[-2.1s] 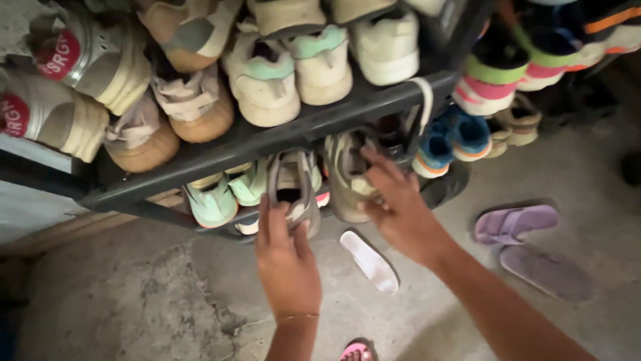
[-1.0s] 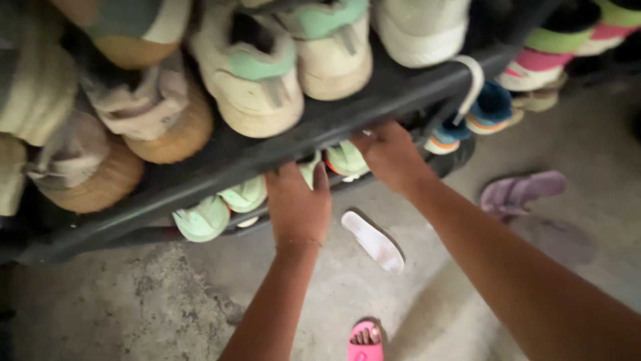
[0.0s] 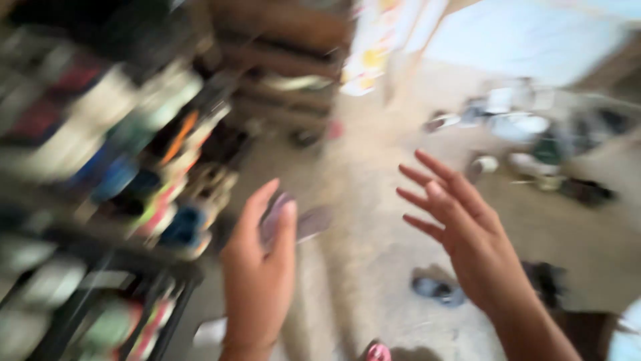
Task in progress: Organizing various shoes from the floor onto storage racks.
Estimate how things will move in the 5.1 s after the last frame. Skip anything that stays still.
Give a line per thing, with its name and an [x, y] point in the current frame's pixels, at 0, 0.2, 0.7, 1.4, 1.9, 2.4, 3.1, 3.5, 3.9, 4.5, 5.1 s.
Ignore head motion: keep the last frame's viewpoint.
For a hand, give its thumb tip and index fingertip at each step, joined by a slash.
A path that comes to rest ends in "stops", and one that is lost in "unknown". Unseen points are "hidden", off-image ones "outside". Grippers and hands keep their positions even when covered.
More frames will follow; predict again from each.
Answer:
left hand: [287, 211]/[274, 188] [423, 180]/[404, 149] outside outside outside outside outside outside outside outside outside
right hand: [436, 191]/[418, 159] outside/[640, 156] outside outside outside outside outside outside outside outside outside

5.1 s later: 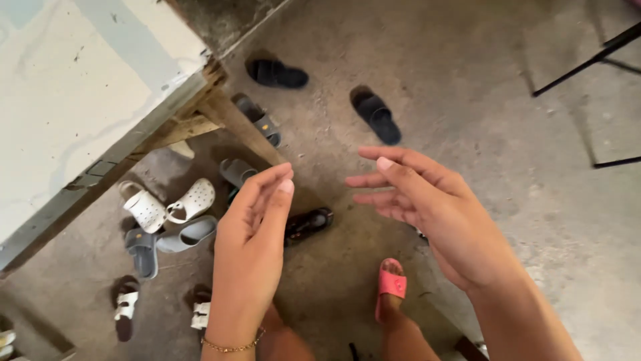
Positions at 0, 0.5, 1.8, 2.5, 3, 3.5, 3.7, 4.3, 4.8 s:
white sneaker with black trim: [181, 149] hidden [171, 140] [207, 180] [315, 232] [421, 252] [451, 253] [492, 245] [494, 259]
white sneaker with black trim: [434, 224] [434, 224] [434, 224] [434, 224] [434, 224] [434, 224] [434, 224] [434, 224] [445, 232]
left hand: [282, 187]/[288, 171] [199, 188]/[206, 178] [186, 158]/[194, 150] [190, 193]/[201, 183] [280, 228]/[301, 227] [388, 226]/[418, 228] [410, 211]/[436, 209] [415, 250]/[411, 253] [445, 242]/[439, 233]
right hand: [391, 164]/[362, 155] [262, 192]/[257, 185] [214, 176]/[213, 174] [236, 195]/[243, 189] [326, 232]/[349, 228] [418, 276]/[439, 265] [442, 277]/[462, 276] [479, 256]/[489, 266] [482, 263]/[491, 275]

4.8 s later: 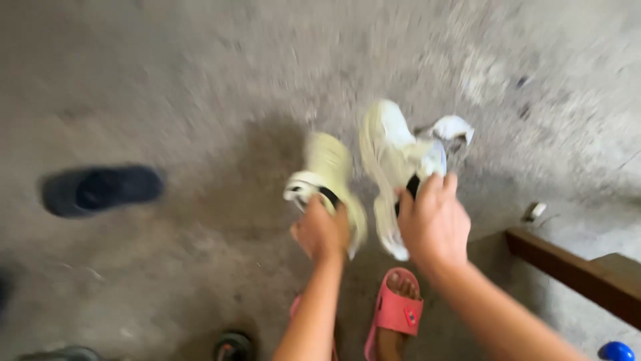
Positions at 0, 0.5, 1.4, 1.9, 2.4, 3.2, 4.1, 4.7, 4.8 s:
white sneaker with black trim: [401, 172] outside hidden hidden hidden hidden hidden outside outside
white sneaker with black trim: [327, 188] [558, 99] hidden hidden hidden hidden hidden outside outside
left hand: [341, 200]/[322, 199] [575, 286]/[611, 236] unknown
right hand: [398, 189]/[428, 186] outside unknown

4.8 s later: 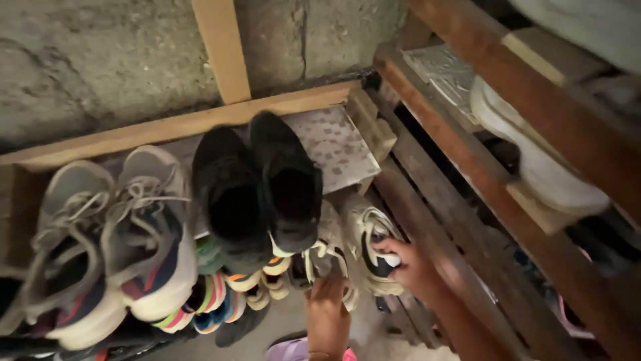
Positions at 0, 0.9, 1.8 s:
white sneaker with black trim: [373, 244] [372, 227] [386, 230]
white sneaker with black trim: [325, 251] [335, 240] [334, 228]
left hand: [342, 300]/[351, 287] [355, 281]/[356, 256] [341, 267]/[349, 242]
right hand: [394, 273]/[376, 250] [388, 253]/[371, 234] [408, 256]/[397, 238]

